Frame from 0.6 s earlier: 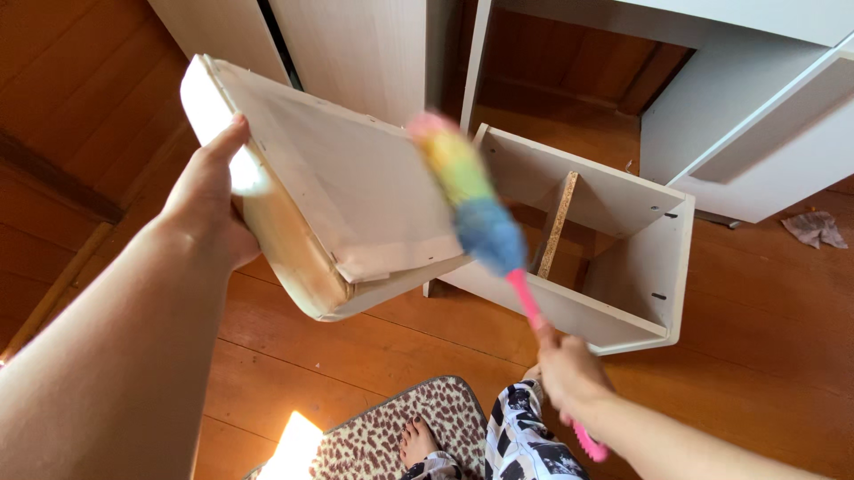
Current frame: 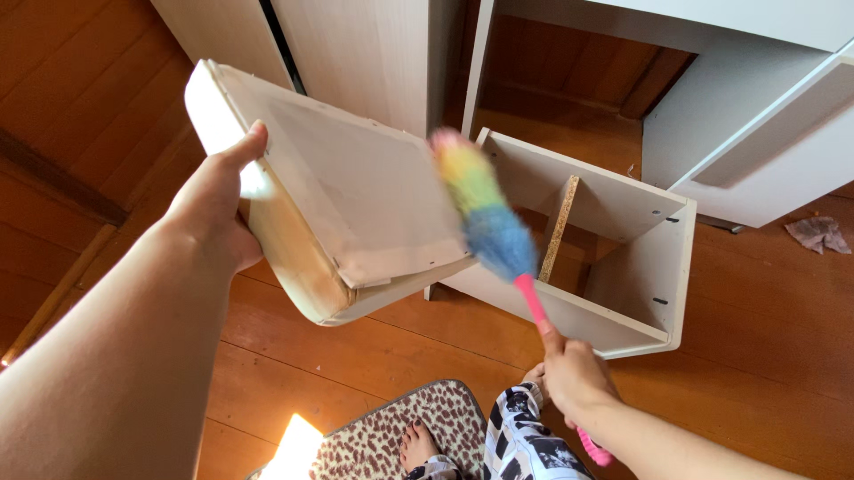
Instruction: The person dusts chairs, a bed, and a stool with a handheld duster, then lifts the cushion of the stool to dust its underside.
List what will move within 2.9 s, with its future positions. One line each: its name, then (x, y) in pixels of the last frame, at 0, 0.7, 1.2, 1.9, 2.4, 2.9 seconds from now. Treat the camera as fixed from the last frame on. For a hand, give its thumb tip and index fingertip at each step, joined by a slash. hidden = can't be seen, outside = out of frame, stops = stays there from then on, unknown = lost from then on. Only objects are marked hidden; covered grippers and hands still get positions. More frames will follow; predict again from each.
rainbow duster with pink handle: (507, 252) (514, 242) (498, 252) (463, 233) (481, 237) (498, 245)
right hand: (543, 322)/(543, 377) (549, 313)/(544, 362) (529, 316)/(533, 372) (495, 306)/(508, 362) (506, 305)/(517, 361) (519, 311)/(523, 360)

